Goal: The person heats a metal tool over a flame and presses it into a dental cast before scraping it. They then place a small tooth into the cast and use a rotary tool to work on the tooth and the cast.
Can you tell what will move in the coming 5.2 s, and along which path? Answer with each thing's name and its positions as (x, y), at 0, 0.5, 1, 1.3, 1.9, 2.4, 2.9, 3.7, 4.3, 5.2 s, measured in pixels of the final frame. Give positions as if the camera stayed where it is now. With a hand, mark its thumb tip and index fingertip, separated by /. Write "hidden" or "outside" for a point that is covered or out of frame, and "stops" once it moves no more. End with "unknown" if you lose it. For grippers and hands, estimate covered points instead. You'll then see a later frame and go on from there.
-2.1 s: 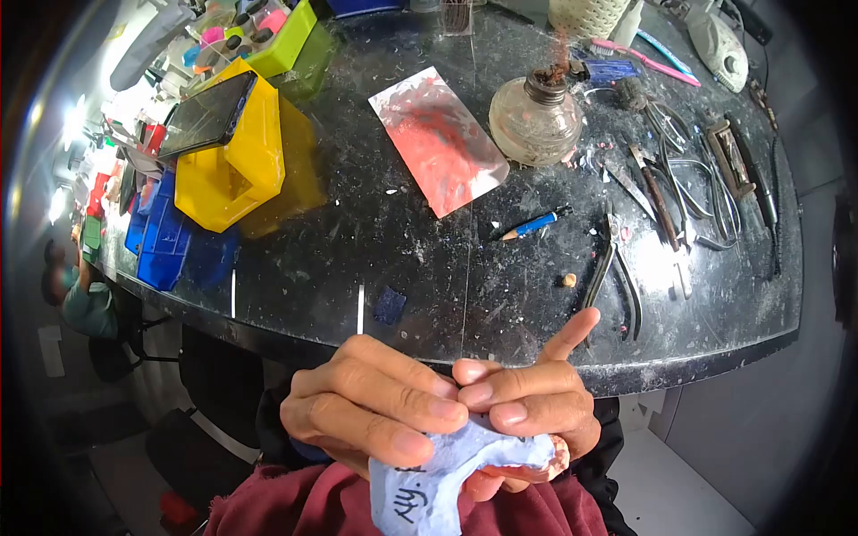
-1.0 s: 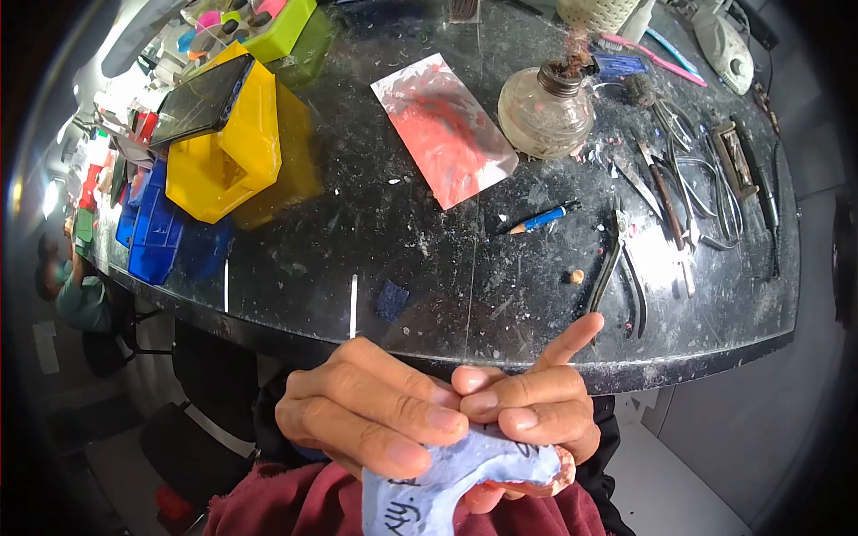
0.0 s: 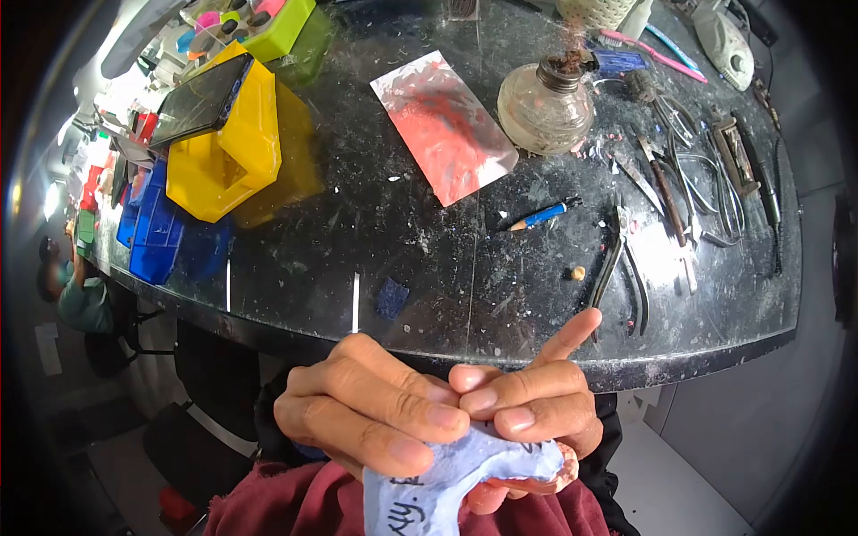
blue dental cast: (445, 469) (426, 437) (352, 192) (420, 136) (415, 132) (416, 157) (414, 168) (374, 156) (384, 154) (405, 168)
pink dental cast: (536, 482) (510, 471) (377, 244) (444, 163) (434, 154) (443, 162) (443, 166) (378, 164) (390, 160) (433, 175)
wooden-handled wax knife: (669, 208) (669, 208) (669, 208) (667, 186) (719, 76) (673, 93) (677, 98) (685, 106) (682, 104) (672, 93)
left hand: (496, 441)/(408, 446) (452, 439)/(439, 402) (439, 241)/(395, 137) (441, 182)/(437, 110) (428, 168)/(438, 106) (422, 204)/(445, 115) (431, 207)/(443, 113) (373, 187)/(406, 130) (383, 181)/(415, 129) (429, 193)/(438, 122)
right hand: (541, 484)/(494, 415) (495, 451)/(482, 382) (682, 278)/(698, 244) (691, 227)/(675, 202) (725, 80)/(735, 77) (696, 105)/(706, 92) (707, 120)/(711, 90) (710, 127)/(709, 95) (710, 127)/(712, 94) (708, 121)/(698, 84)

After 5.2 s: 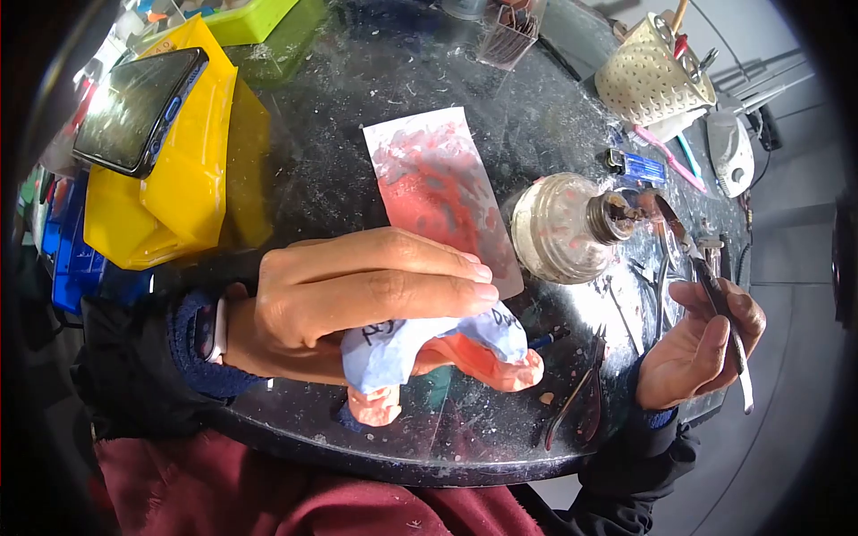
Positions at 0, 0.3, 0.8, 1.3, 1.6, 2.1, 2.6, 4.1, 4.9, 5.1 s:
blue dental cast: (418, 334) (422, 324) (429, 324) (430, 317) (431, 315) (429, 316) (440, 322) (439, 321) (454, 324) (439, 358)
pink dental cast: (456, 356) (460, 341) (463, 333) (465, 329) (466, 328) (465, 330) (472, 354) (442, 354) (469, 358) (459, 393)
wooden-handled wax knife: (712, 291) (709, 289) (707, 289) (709, 296) (708, 298) (704, 310) (693, 308) (672, 386) (697, 367) (702, 349)
left hand: (440, 362)/(479, 289) (439, 362)/(474, 287) (437, 344)/(474, 281) (443, 347)/(479, 282) (445, 367)/(473, 279) (436, 382)/(464, 280) (426, 377)/(479, 314) (431, 370)/(485, 324) (462, 378)/(490, 312) (465, 408)/(492, 343)
right hand: (727, 329)/(735, 281) (723, 325)/(739, 284) (722, 323)/(734, 280) (722, 325)/(734, 285) (716, 342)/(730, 288) (712, 351)/(735, 303) (685, 322)/(703, 309) (656, 348)/(685, 365) (685, 342)/(704, 332) (686, 328)/(704, 321)

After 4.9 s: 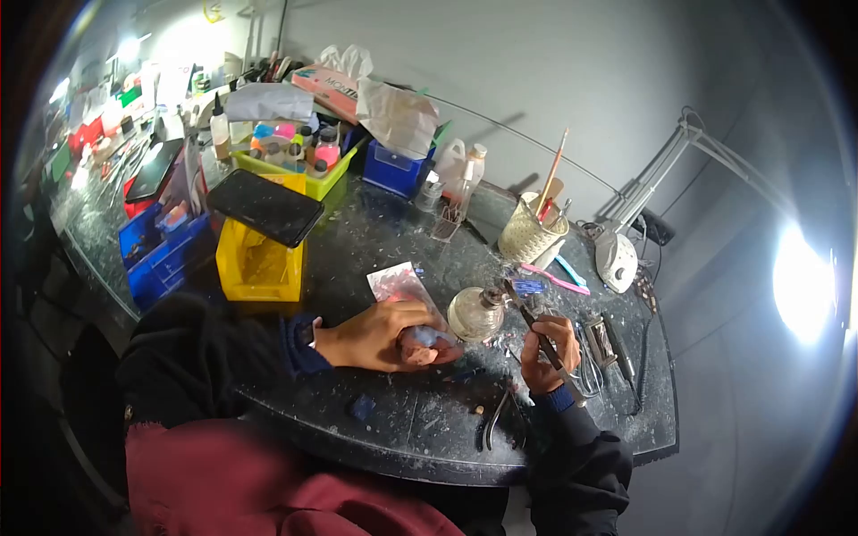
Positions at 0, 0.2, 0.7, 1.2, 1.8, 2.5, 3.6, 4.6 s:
blue dental cast: (422, 335) (418, 335) (421, 341) (420, 353) stops
wooden-handled wax knife: (544, 343) (548, 339) (484, 398) (452, 379) (451, 371) (450, 365) (451, 363) (453, 357)
right hand: (530, 331)/(539, 325) (533, 330)/(542, 324) (471, 409)/(487, 399) (440, 404)/(458, 400) (431, 404)/(453, 397) (425, 391)/(451, 395) (435, 393)/(455, 396) (424, 401)/(452, 386)

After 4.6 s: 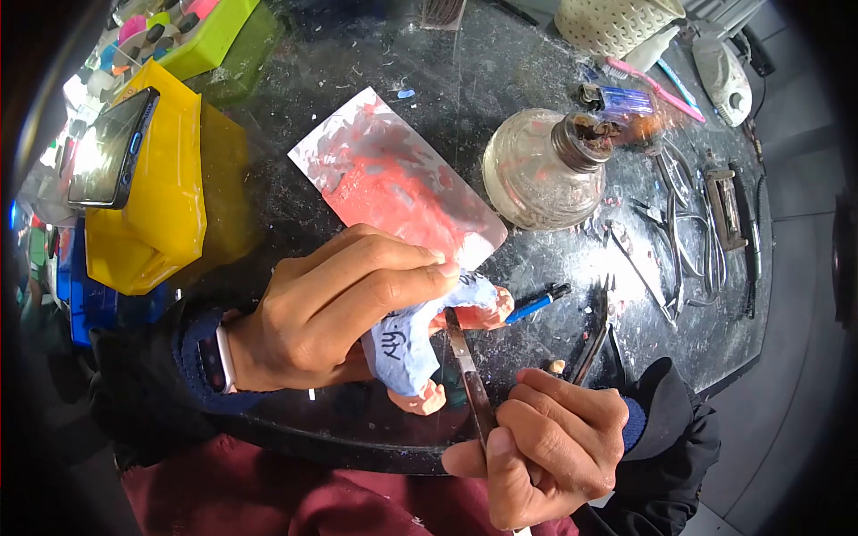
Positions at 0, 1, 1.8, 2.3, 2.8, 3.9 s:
blue dental cast: (413, 326) (417, 328) (264, 420) (223, 473) (233, 476) (348, 443)
pink dental cast: (464, 319) (465, 321) (339, 493) (307, 535) outside (447, 473)
wooden-handled wax knife: (483, 409) (484, 408) (618, 430) (480, 310) (491, 289) (488, 292)
left hand: (436, 376)/(442, 267) (439, 375)/(443, 267) (212, 458)/(201, 434) (301, 517)/(157, 529) (220, 509)/(206, 511) (336, 521)/(306, 499)
right hand: (429, 455)/(488, 439) (463, 458)/(509, 447) (571, 506)/(637, 476) (517, 350)/(516, 343) (512, 373)/(500, 348) outside/(444, 434)

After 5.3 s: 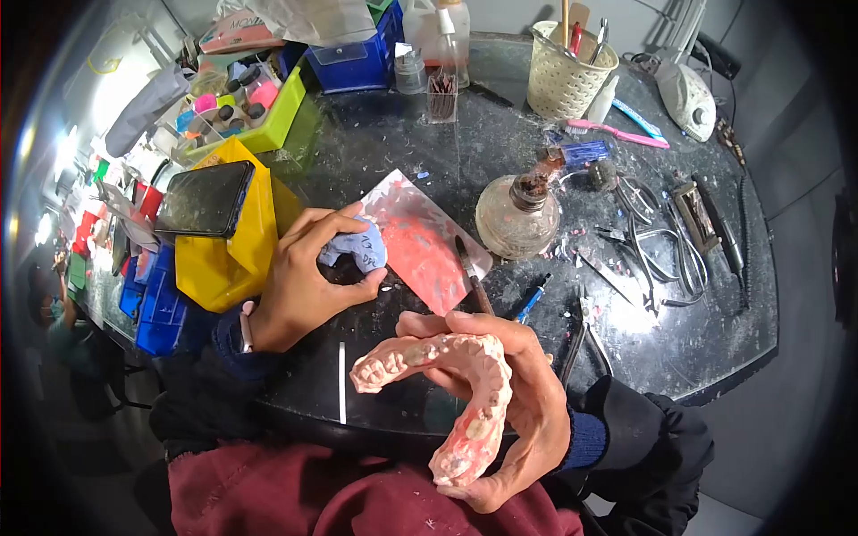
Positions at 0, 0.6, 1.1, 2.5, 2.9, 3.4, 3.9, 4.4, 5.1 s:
pink dental cast: (469, 368) (453, 399) (500, 443) (535, 384) (529, 371) (532, 373) stops
black rotary handpiece: (724, 230) (724, 230) (724, 230) (619, 390) (600, 404) (585, 400) (583, 402) stops
left hand: (371, 277)/(362, 228) (439, 504)/(338, 322) outside/(423, 425) (568, 496)/(492, 366) (565, 489)/(482, 344) (567, 485)/(498, 342) (575, 485)/(505, 343) (566, 488)/(509, 350) (569, 480)/(518, 353)
right hand: (443, 498)/(451, 309) (451, 511)/(434, 338) (487, 514)/(530, 377) (578, 447)/(621, 383) (563, 441)/(615, 381) (554, 428)/(604, 375) (555, 431)/(605, 378) (555, 428)/(607, 382) (558, 420)/(607, 380)

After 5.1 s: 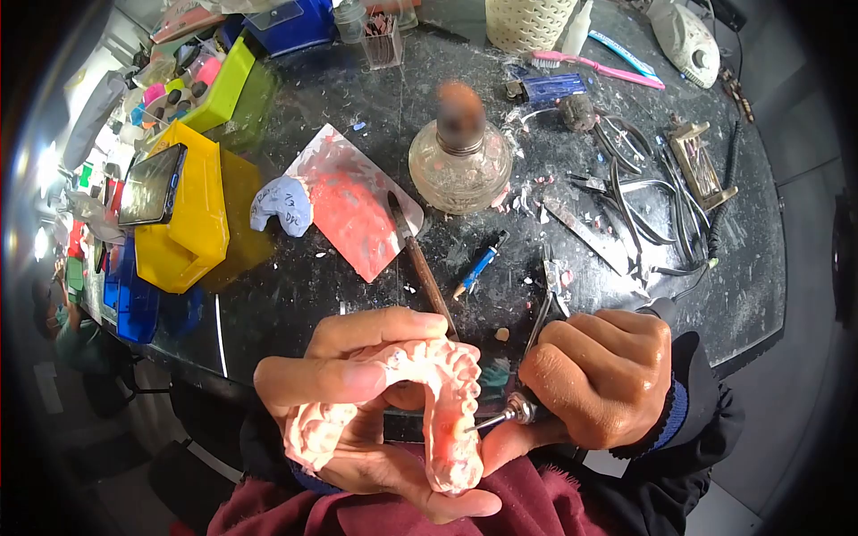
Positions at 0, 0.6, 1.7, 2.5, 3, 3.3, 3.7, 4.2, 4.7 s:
pink dental cast: (437, 379) (438, 381) (439, 389) (438, 394) (410, 388) (365, 404) (377, 399) (372, 439) (421, 427)
black rotary handpiece: (532, 406) (532, 408) (540, 415) (539, 424) (636, 445) (646, 484) (778, 141) (762, 217) (762, 217)
left hand: (498, 496)/(358, 362) (489, 510)/(365, 365) (526, 527)/(291, 368) (489, 510)/(367, 393) (491, 494)/(307, 399) (483, 509)/(256, 376) (485, 440)/(264, 338) outside/(285, 425) outside/(313, 369)
right hand: (488, 425)/(557, 381) (487, 422)/(562, 383) (484, 430)/(560, 381) (487, 426)/(557, 381) (517, 467)/(506, 419) (534, 442)/(603, 375) (782, 148)/(797, 138) (672, 330)/(641, 239) (554, 505)/(443, 347)

